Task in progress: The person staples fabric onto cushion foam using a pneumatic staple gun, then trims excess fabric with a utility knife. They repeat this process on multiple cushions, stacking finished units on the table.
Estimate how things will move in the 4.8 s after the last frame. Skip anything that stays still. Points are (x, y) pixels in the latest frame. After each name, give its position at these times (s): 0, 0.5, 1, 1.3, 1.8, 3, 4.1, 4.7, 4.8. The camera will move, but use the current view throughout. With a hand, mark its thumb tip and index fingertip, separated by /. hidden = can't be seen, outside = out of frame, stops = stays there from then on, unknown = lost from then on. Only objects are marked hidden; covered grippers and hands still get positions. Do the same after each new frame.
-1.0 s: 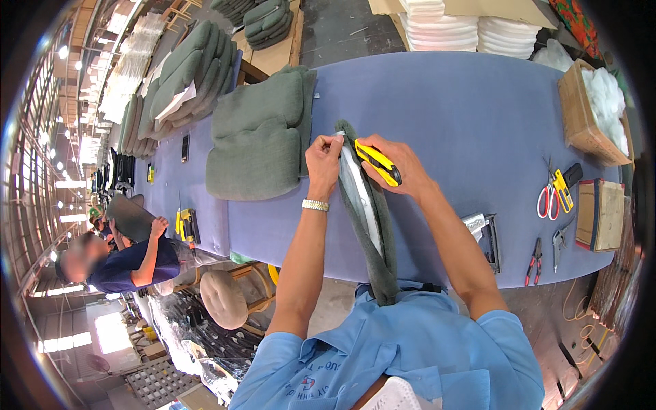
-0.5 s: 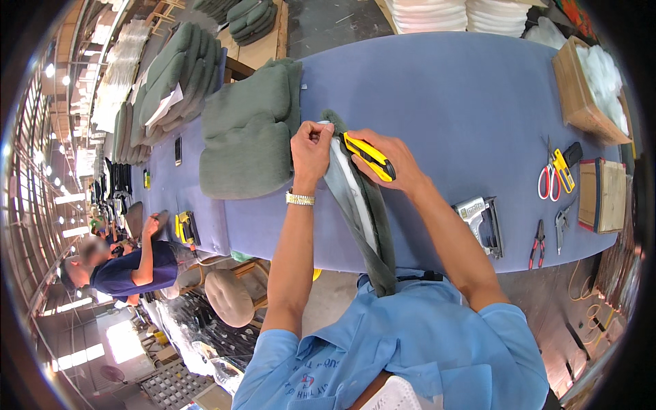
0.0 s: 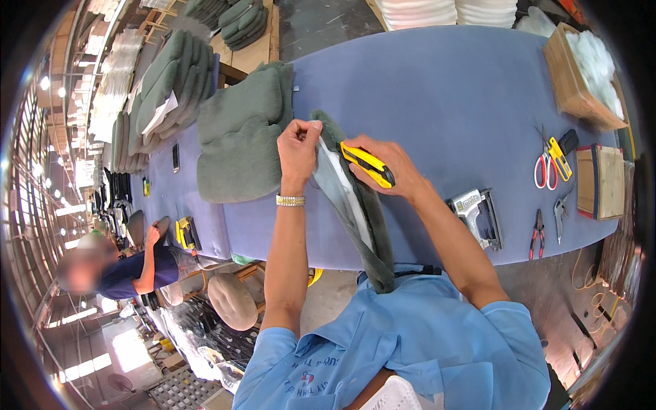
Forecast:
yellow and black utility knife: (368, 165) (385, 195) (405, 253) (409, 268) (407, 271) (419, 283) stops
left hand: (319, 123)/(318, 130) (319, 112)/(316, 122) (321, 93)/(318, 100) (336, 93)/(331, 94) (381, 217)/(362, 209) (384, 206)/(377, 205) (393, 236)/(369, 241) (385, 225)/(370, 238) (384, 227)/(368, 240)
right hand: (353, 166)/(347, 146) (368, 196)/(364, 175) (388, 249)/(386, 228) (393, 267)/(393, 244) (393, 268)/(392, 245) (402, 280)/(402, 257) (398, 281)/(398, 260) (401, 281)/(401, 258) (401, 280)/(402, 256)

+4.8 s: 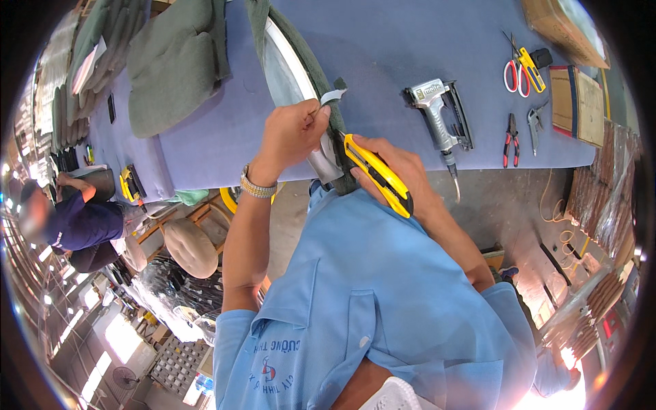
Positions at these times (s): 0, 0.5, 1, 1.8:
yellow and black utility knife: (379, 175) (377, 176) (375, 185) (382, 205)
left hand: (329, 111)/(312, 130) (318, 118)/(308, 140) (315, 112)/(310, 136) (313, 106)/(310, 132)
right hand: (357, 173)/(356, 141) (356, 173)/(354, 140) (355, 182)/(352, 152) (362, 200)/(358, 173)

